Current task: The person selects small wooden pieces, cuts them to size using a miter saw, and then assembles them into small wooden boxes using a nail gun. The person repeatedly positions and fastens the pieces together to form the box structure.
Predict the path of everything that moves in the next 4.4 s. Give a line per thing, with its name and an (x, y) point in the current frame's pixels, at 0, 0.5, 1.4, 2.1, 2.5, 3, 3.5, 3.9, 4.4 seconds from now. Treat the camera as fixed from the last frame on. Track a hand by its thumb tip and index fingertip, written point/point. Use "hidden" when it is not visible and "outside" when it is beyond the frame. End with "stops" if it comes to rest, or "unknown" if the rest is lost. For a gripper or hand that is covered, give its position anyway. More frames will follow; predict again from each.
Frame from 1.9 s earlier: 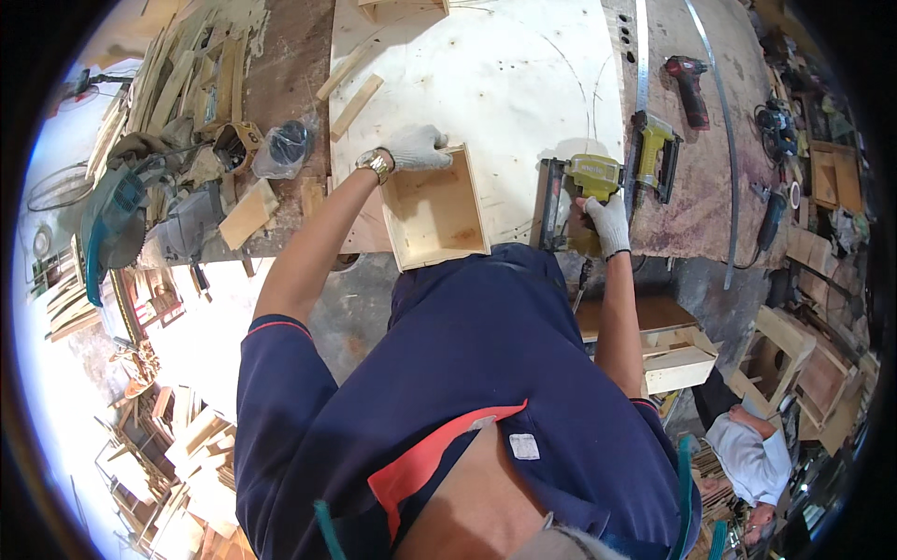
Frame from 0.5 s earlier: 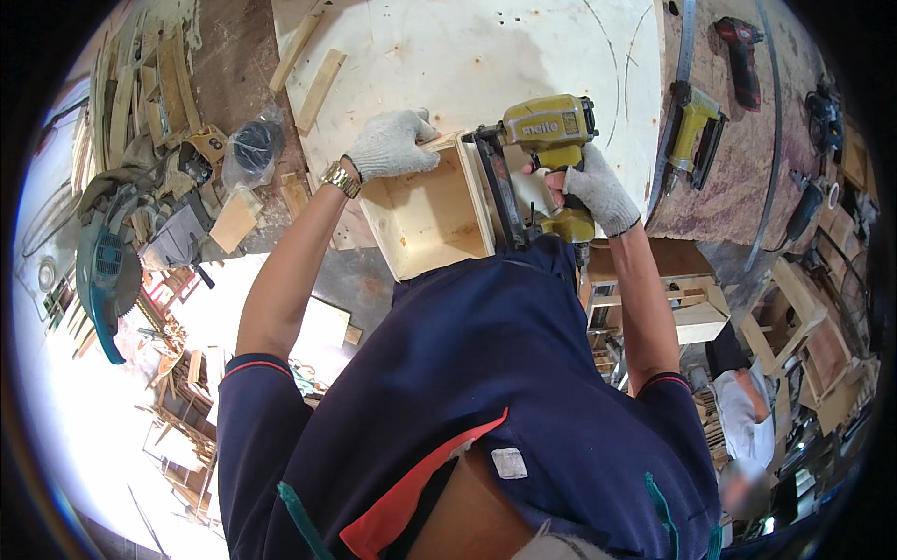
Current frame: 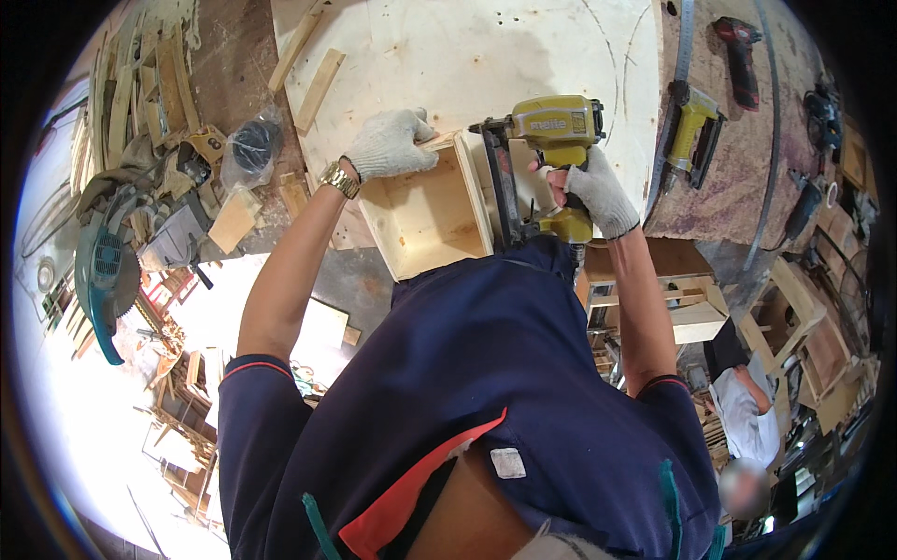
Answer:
small plywood box: (426, 207) (428, 192) (426, 62) (428, 68) (445, 66) (442, 63) (440, 61) (452, 61) (440, 53)
yellow Meite nail gun: (547, 157) (620, 170) (613, 167) (593, 121) (585, 122) (569, 124) stops
left hand: (430, 160)/(425, 147) (420, 143)/(413, 123) (415, 139)/(406, 99) (422, 117)/(405, 89) (456, 88)/(465, 36) unknown
right hand: (553, 175)/(541, 150) (618, 183)/(627, 163) (599, 166)/(628, 150) (569, 154)/(600, 134) (565, 154)/(595, 133) (565, 137)/(577, 124) (556, 149)/(586, 124) (559, 153)/(586, 129) (550, 150)/(589, 122)

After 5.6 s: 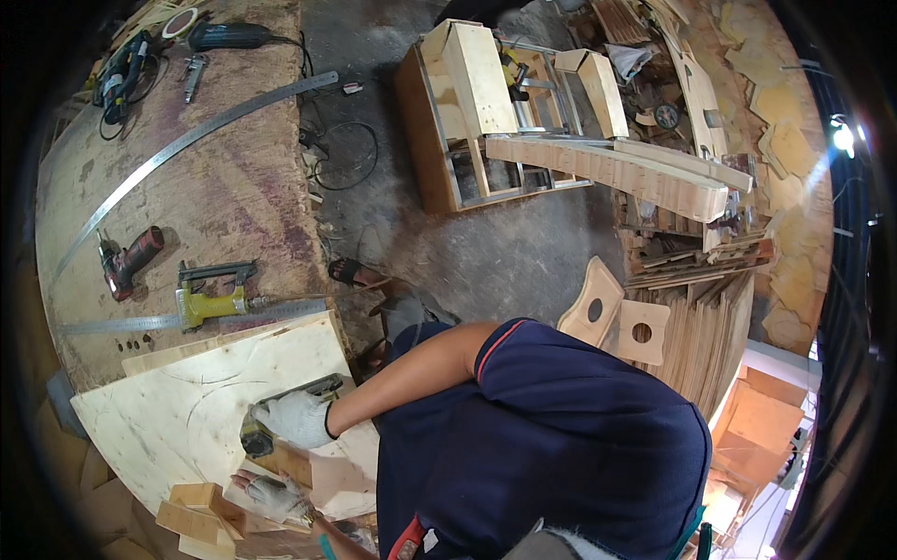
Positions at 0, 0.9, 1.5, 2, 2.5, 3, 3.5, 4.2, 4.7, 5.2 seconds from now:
small plywood box: (272, 483) (272, 487) (274, 488) (273, 489) (273, 485) (271, 481) (265, 477) (261, 473) stops
yellow Meite nail gun: (273, 424) (281, 431) (281, 430) (281, 430) (279, 429) (272, 430) (265, 429) (250, 424) (248, 417) (255, 422)
left hand: (274, 464)/(234, 471) (277, 470)/(236, 474) (275, 471)/(237, 474) (278, 474)/(236, 475) (274, 469)/(235, 472) (269, 465)/(231, 470) (265, 457)/(227, 465) (250, 447)/(214, 450) (246, 441)/(210, 440) (262, 457)/(227, 457)
right hand: (285, 429)/(260, 406) (301, 456)/(255, 420) (295, 450)/(255, 425) (297, 450)/(255, 421) (300, 451)/(256, 421) (293, 444)/(254, 417) (285, 441)/(254, 414) (276, 432)/(244, 407) (274, 423)/(246, 403) (282, 428)/(255, 404)

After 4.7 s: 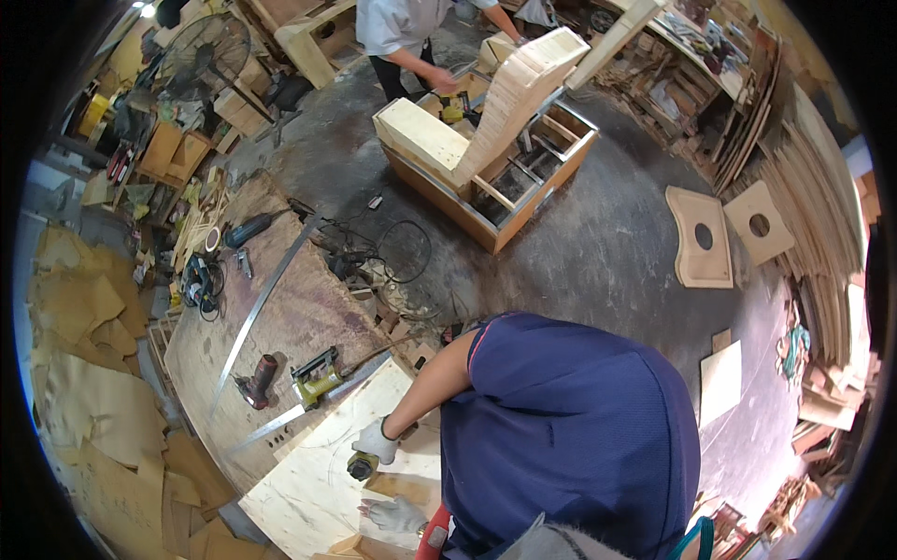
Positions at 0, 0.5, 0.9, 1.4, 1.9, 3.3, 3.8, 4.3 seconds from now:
left hand: (382, 487)/(350, 492) (399, 499)/(366, 503) stops

